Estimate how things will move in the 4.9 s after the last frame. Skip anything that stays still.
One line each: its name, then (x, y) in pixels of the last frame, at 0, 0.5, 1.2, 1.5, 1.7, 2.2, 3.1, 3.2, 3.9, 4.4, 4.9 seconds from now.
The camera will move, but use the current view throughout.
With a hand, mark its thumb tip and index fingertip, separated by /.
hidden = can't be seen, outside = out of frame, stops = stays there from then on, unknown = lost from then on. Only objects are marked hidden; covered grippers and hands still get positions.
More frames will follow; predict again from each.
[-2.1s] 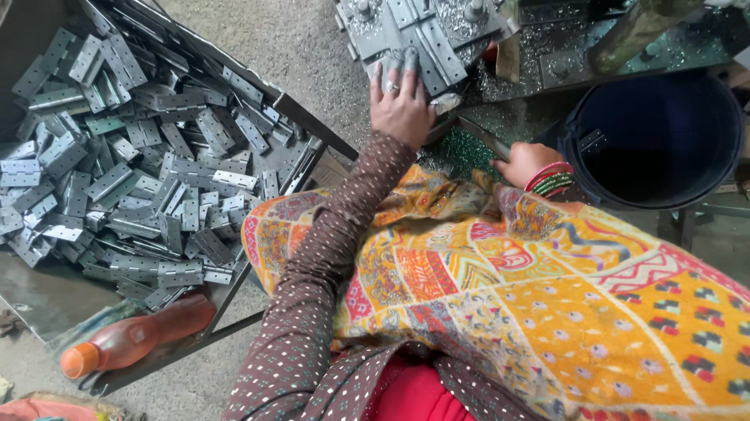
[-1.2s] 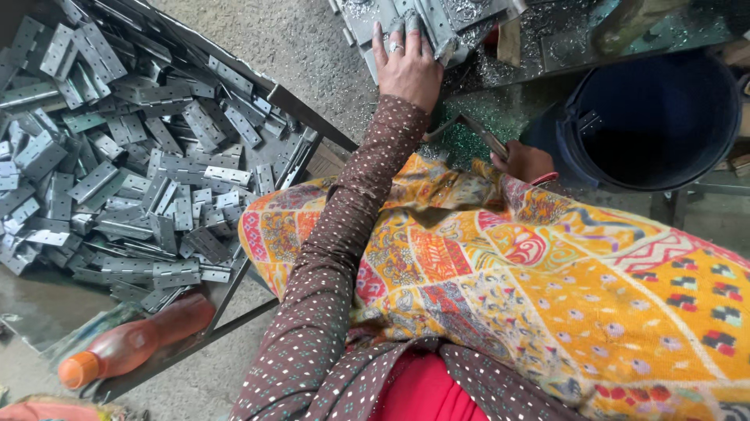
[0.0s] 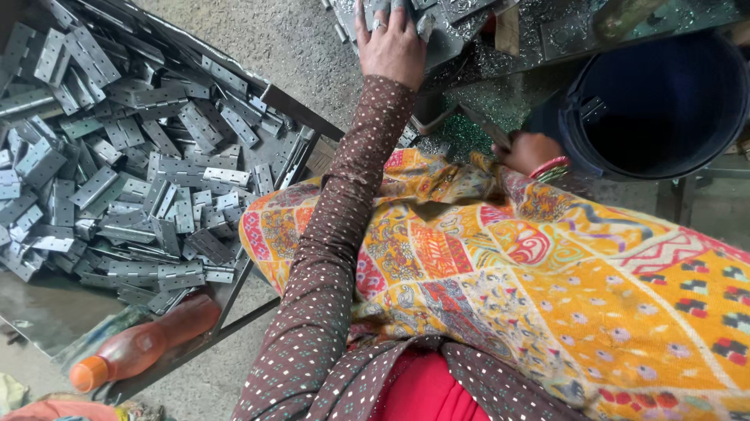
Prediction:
steel hinge: (407, 8) (401, 9) (404, 10) (439, 37) (437, 24) (387, 14) (425, 11) (426, 6) (421, 8) (414, 10) (403, 15)
left hand: (419, 32)/(405, 8) (416, 34)/(407, 18) (422, 37)/(413, 21) (426, 69)/(423, 55) (418, 43)/(411, 39) (383, 50)/(360, 18) (431, 47)/(413, 19) (432, 47)/(415, 18) (427, 36)/(410, 13) (421, 41)/(406, 10) (419, 35)/(404, 11)

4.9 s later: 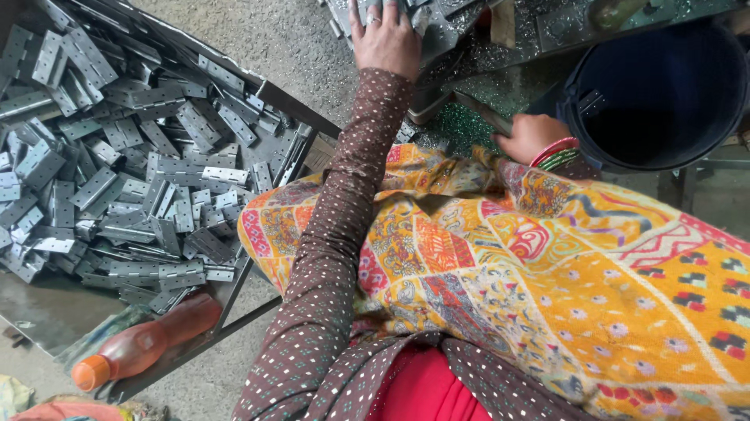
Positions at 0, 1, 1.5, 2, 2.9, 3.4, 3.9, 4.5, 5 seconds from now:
metal crank lever: (482, 111) (480, 114) (481, 120) (485, 102) (481, 96) (480, 102) (482, 107) (484, 103) (482, 111)
steel hinge: hidden hidden hidden hidden (226, 102) (249, 63) (406, 22) (423, 4) (421, 5)

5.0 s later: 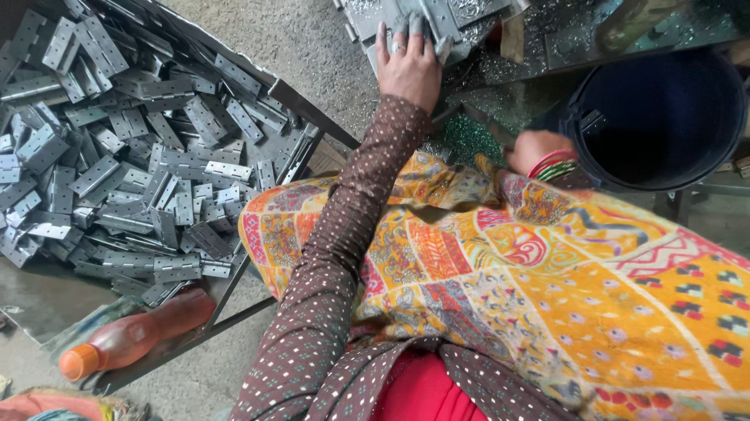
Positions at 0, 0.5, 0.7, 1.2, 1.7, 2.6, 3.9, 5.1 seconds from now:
steel hinge: (435, 19) (427, 15) (431, 12) (412, 11) (406, 9) (449, 51) (441, 28) (431, 18)
left hand: (432, 48)/(424, 33) (426, 45)/(418, 24) (422, 42)/(418, 25) (419, 34)/(410, 18) (408, 19)/(406, 0) (434, 60)/(429, 51) (453, 52)/(425, 34) (437, 47)/(425, 24)

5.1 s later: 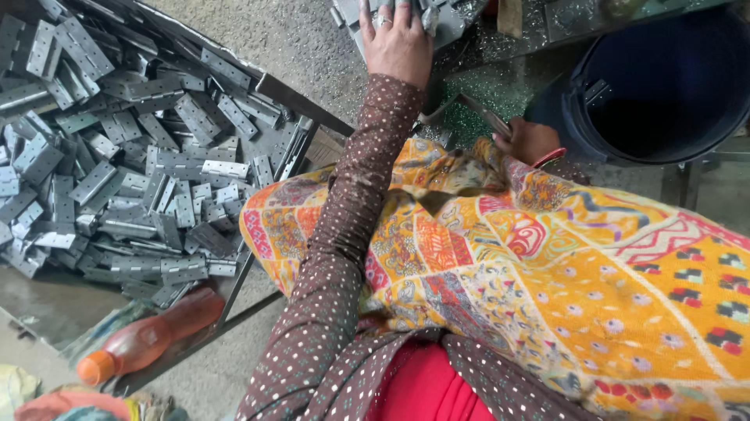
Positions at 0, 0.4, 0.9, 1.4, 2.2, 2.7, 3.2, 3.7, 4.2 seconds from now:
steel hinge: (237, 118) (237, 118) (237, 118) (237, 118) hidden hidden (194, 91) (368, 31) (392, 41)
left hand: (426, 37)/(412, 13) (424, 28)/(409, 6) (423, 25)/outside (415, 20)/(406, 9) (241, 121)/(220, 119) (203, 123)/(228, 126) (216, 111)/(195, 107) (356, 66)/(354, 27) (385, 86)/(364, 42)
right hand: (491, 139)/(510, 136) (501, 139)/(524, 136) (490, 142)/(509, 138) (491, 140)/(513, 139) (501, 132)/(530, 132) (501, 133)/(530, 135) (500, 140)/(526, 140) (499, 141)/(522, 138) (497, 142)/(519, 137)

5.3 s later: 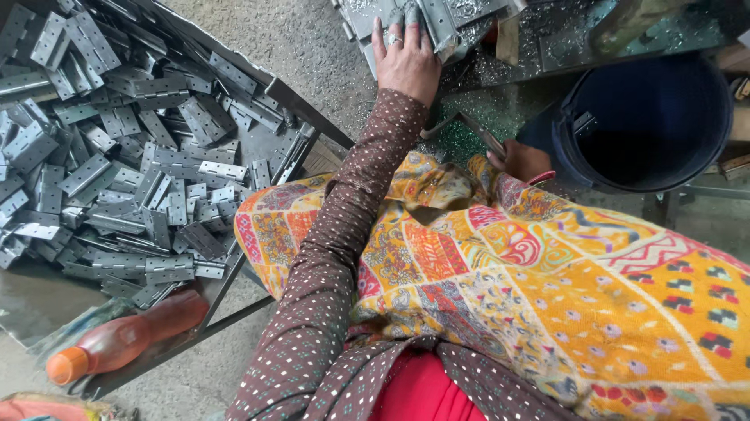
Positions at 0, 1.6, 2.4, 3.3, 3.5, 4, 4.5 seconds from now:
steel hinge: (434, 22) (413, 13) hidden (399, 24) (404, 23) (435, 22) (438, 27)
left hand: (430, 51)/(417, 20) (421, 30)/(412, 9) unknown

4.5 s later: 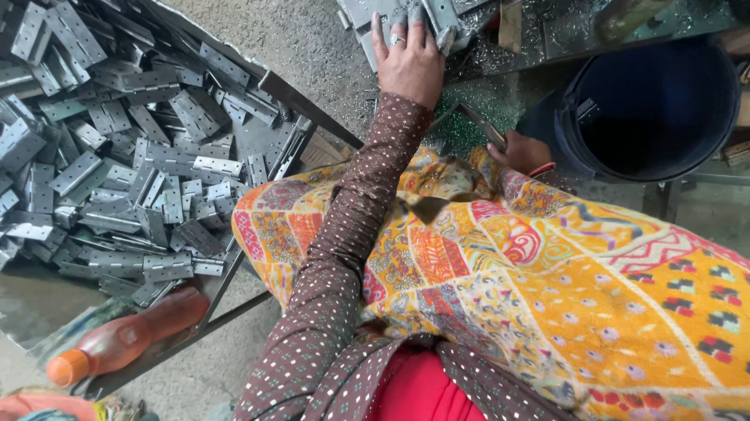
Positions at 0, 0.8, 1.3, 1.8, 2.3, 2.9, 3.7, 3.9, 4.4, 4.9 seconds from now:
metal crank lever: (482, 124) (485, 116) (480, 120) (491, 116) (486, 111) (490, 113) (489, 102) (491, 108) stops
steel hinge: (437, 15) (428, 6) (424, 13) (416, 4) (437, 80) (418, 7) hidden hidden hidden hidden
left hand: (438, 46)/(422, 22) (431, 25)/(418, 7) (426, 32)/(415, 14) (423, 18)/(416, 3) (427, 67)/(427, 44) (420, 18)/outside unknown
right hand: (488, 142)/(508, 142) (497, 144)/(516, 141) (488, 143)/(507, 141) (499, 141)/(520, 140) (497, 141)/(518, 141) (501, 142)/(523, 142) (500, 138)/(528, 137) (502, 141)/(529, 142) stops

